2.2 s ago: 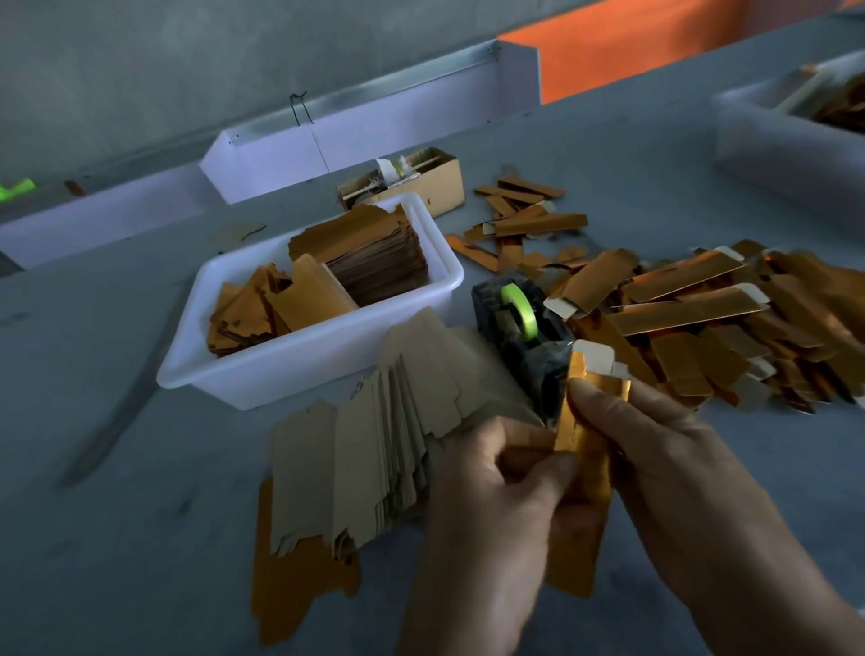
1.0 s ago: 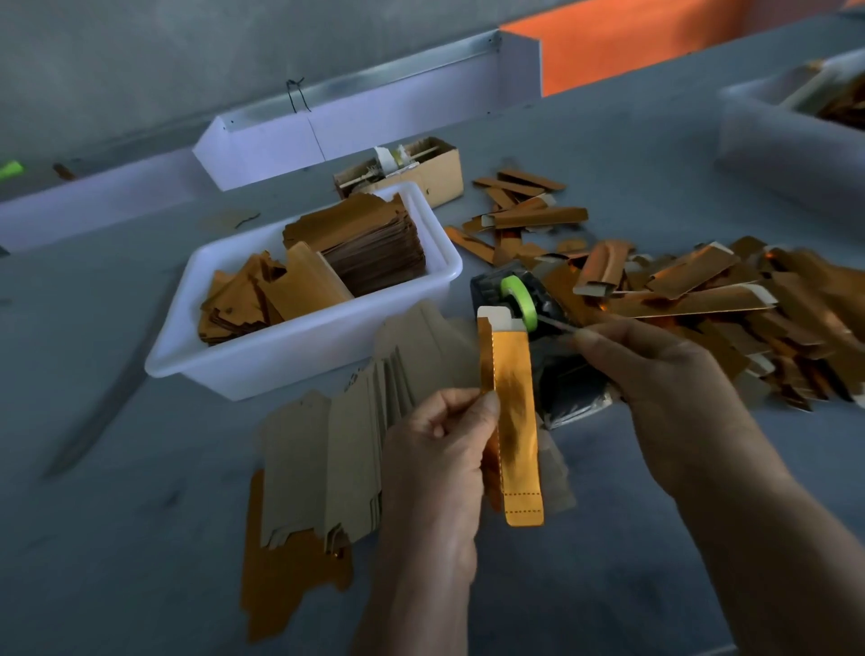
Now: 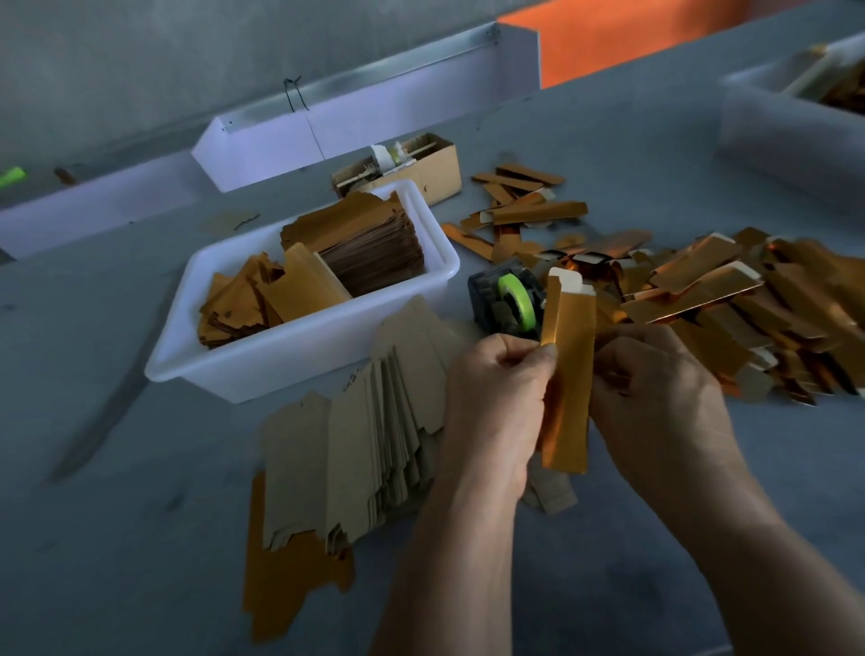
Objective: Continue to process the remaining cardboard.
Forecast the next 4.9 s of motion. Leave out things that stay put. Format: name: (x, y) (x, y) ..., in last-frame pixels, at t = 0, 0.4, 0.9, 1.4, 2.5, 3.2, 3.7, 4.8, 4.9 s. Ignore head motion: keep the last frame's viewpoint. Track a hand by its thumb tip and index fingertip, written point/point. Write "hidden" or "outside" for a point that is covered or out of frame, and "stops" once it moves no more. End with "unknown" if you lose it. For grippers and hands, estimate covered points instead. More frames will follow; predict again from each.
gold cardboard box blank: (569, 372) (569, 390) (568, 415) (573, 421) (562, 413) (658, 311) (626, 300) (569, 294) (569, 294)
gold cardboard box blank: hidden hidden hidden hidden hidden hidden (365, 425) (384, 405) (401, 417)
strip of clear tape: (590, 352) (608, 367) (561, 401) hidden hidden hidden hidden hidden hidden
left hand: (555, 337)/(561, 349) (562, 376)/(570, 378) (563, 401)/(572, 393) (577, 404)/(584, 402) (539, 409)/(524, 401) (422, 396)/(382, 359) (380, 432)/(374, 452) (419, 418)/(407, 446) (439, 418)/(423, 444)
right hand: (579, 361)/(583, 368) (625, 379)/(613, 366) (573, 417)/(544, 380) (559, 415)/(583, 380) (539, 422)/(548, 410) (657, 275)/(649, 270) (638, 318)/(642, 288) (509, 408)/(487, 403) (475, 410)/(462, 403)

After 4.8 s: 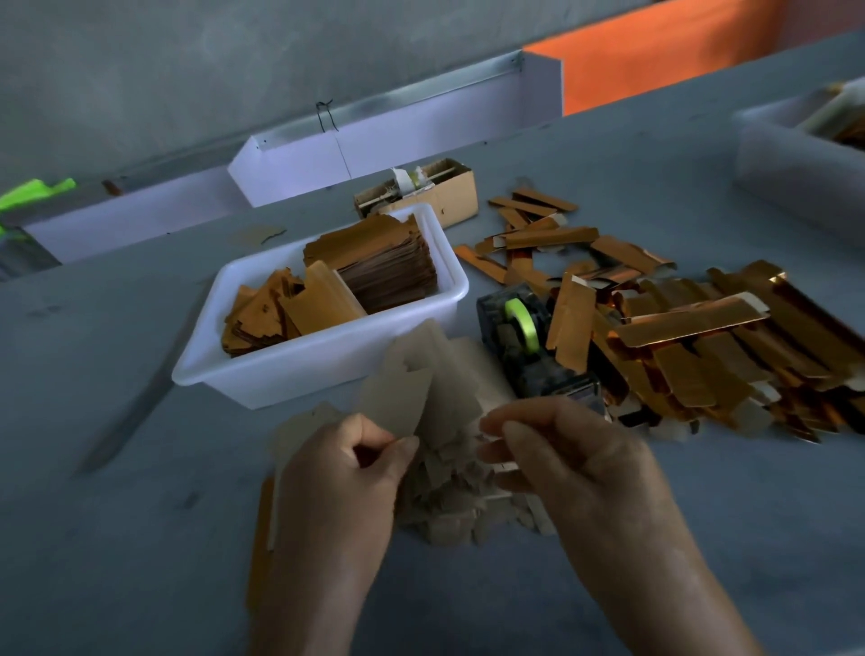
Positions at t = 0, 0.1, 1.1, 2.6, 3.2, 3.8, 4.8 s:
gold cardboard box blank: (388, 419) (403, 432) (448, 426) (493, 446) (532, 430) (536, 441) (515, 377)
left hand: (421, 433)/(408, 460) (439, 434)/(422, 459) (457, 423)/(445, 408) (477, 420)/(479, 416) (545, 456)/(530, 394) (524, 403)/(514, 423) (499, 357)/(503, 372)
right hand: (504, 429)/(484, 423) (472, 429)/(460, 422) (480, 434)/(473, 427) (481, 415)/(479, 402) (512, 392)/(508, 417) (527, 369)/(517, 396) (547, 366)/(551, 367)

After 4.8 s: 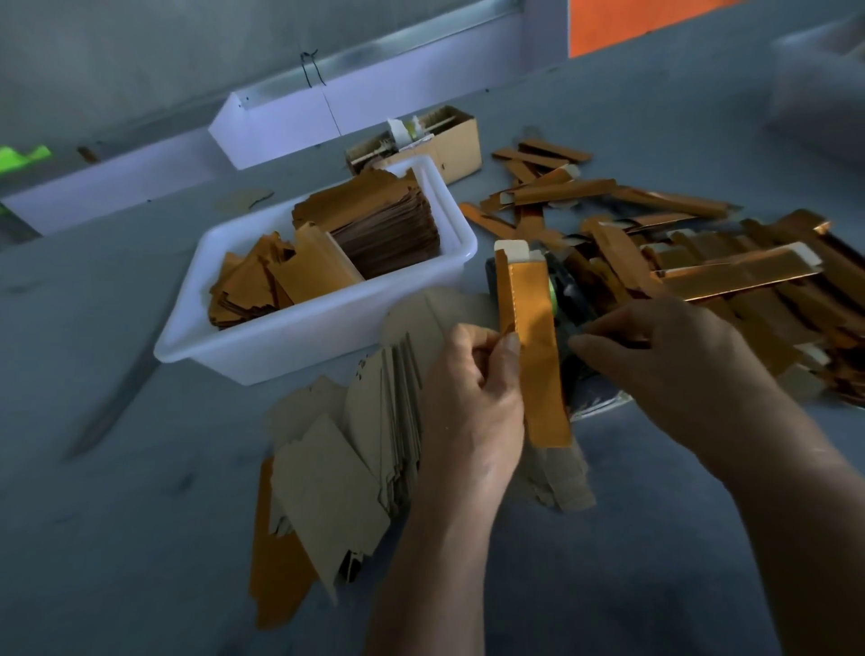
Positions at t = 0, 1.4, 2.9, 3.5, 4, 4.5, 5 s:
gold cardboard box blank: (534, 345) (581, 348) (577, 367) (590, 372) (580, 365) (624, 327) (672, 285)
gold cardboard box blank: hidden hidden hidden hidden hidden (438, 360) (492, 323)
left hand: (515, 323)/(520, 340) (568, 338)/(564, 352) (559, 359)/(582, 373) (572, 359)/(565, 329) (544, 337)/(540, 346) (438, 362)/(441, 355) (579, 389)/(555, 386)
right hand: (569, 332)/(572, 333) (616, 369)/(614, 374) (558, 376)/(586, 346) (567, 355)/(573, 335) (572, 334)/(578, 317) (663, 268)/(692, 226) (535, 333)/(529, 335)

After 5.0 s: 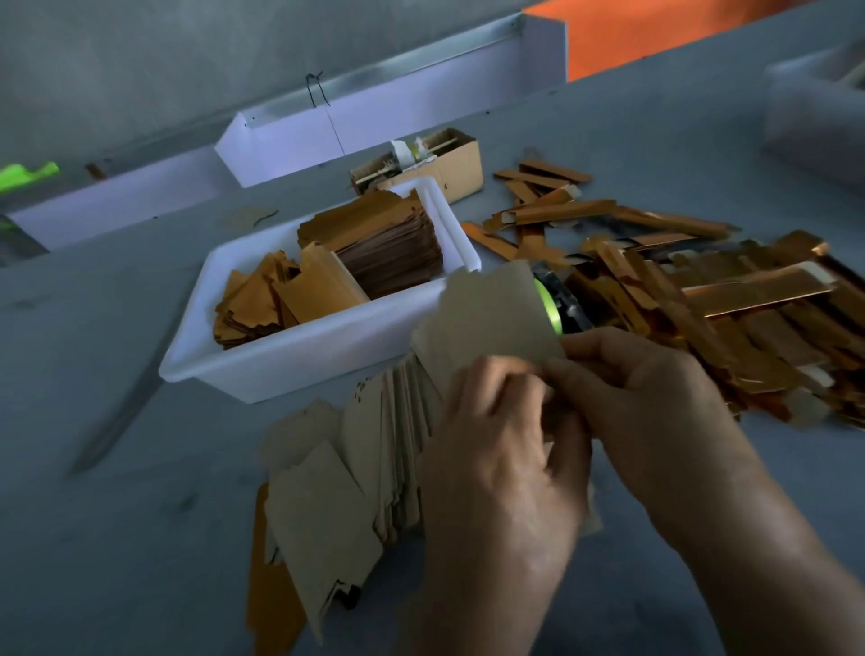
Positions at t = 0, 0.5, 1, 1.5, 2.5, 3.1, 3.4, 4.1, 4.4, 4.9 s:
gold cardboard box blank: (497, 345) (503, 354) (499, 382) (503, 387) (547, 426) (560, 411) (565, 411) (568, 418) (536, 400) (543, 406)
left hand: (585, 412)/(560, 408) (507, 373)/(473, 343) (507, 375)/(504, 374) (514, 385)/(516, 375) (559, 423)/(554, 392) (551, 482)/(539, 390) (590, 472)/(560, 410) (553, 388)/(563, 398) (513, 378)/(520, 394) (521, 383)/(526, 395)
right hand: (540, 355)/(534, 357) (552, 372)/(550, 387) (550, 390)/(551, 406) (551, 391)/(544, 395) (540, 390)/(516, 371) (539, 375)/(522, 377) (532, 370)/(527, 400) (614, 295)/(575, 346) (625, 339)/(620, 351) (577, 351)/(578, 365)

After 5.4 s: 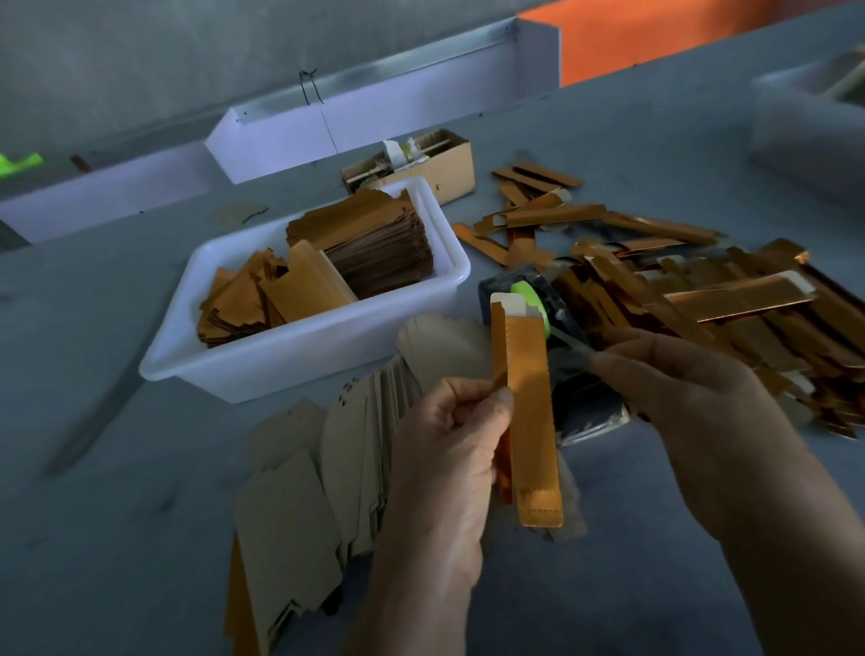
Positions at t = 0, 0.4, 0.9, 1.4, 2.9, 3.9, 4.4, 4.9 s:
gold cardboard box blank: (528, 410) (565, 399) (587, 400) (578, 396) (578, 380) (673, 333) (683, 331) (683, 331)
gold cardboard box blank: hidden hidden hidden hidden (450, 374) (473, 375) (495, 369) (494, 410)
strip of clear tape: (573, 344) (580, 353) (591, 366) (605, 384) hidden hidden hidden hidden
left hand: (509, 388)/(513, 402) (546, 376)/(552, 389) (576, 375)/(580, 386) (569, 376)/(573, 385) (564, 381)/(571, 369) (478, 435)/(482, 434) (483, 420)/(478, 397) (521, 406)/(485, 379)
right hand: (591, 359)/(586, 379) (583, 382)/(591, 397) (585, 393)/(587, 397) (647, 407)/(610, 379) (573, 402)/(593, 375) (617, 351)/(609, 343) (548, 421)/(522, 420) (545, 427)/(517, 424)

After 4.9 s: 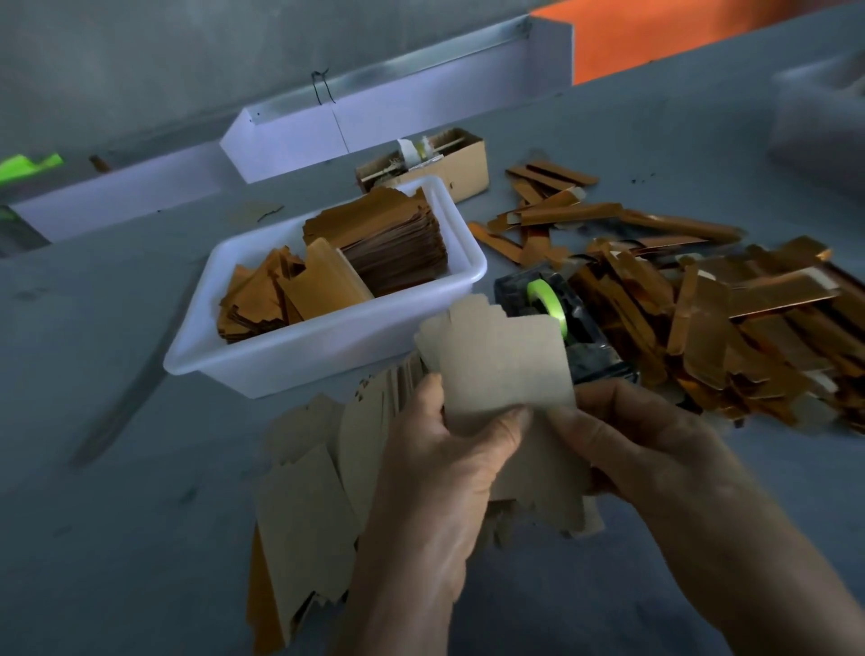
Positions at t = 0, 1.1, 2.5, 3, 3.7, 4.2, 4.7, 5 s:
gold cardboard box blank: (514, 406) (545, 426) (580, 436) (540, 404) (543, 399) (605, 379) (613, 377) (614, 378)
strip of clear tape: hidden hidden hidden hidden (588, 329) (612, 342) (640, 358) (660, 368)
left hand: (540, 402)/(503, 375) (548, 415)/(568, 408) (574, 445)/(574, 459) (521, 379)/(533, 393) (524, 384)/(534, 391) (584, 361)/(592, 366) (592, 351)/(595, 359) (595, 358)/(602, 368)
right hand: (566, 422)/(536, 420) (551, 424)/(556, 400) (577, 387)/(554, 409) (635, 345)/(635, 355) (602, 344)/(594, 353) (606, 387)/(608, 397) (609, 382)/(617, 389) (673, 381)/(670, 366)

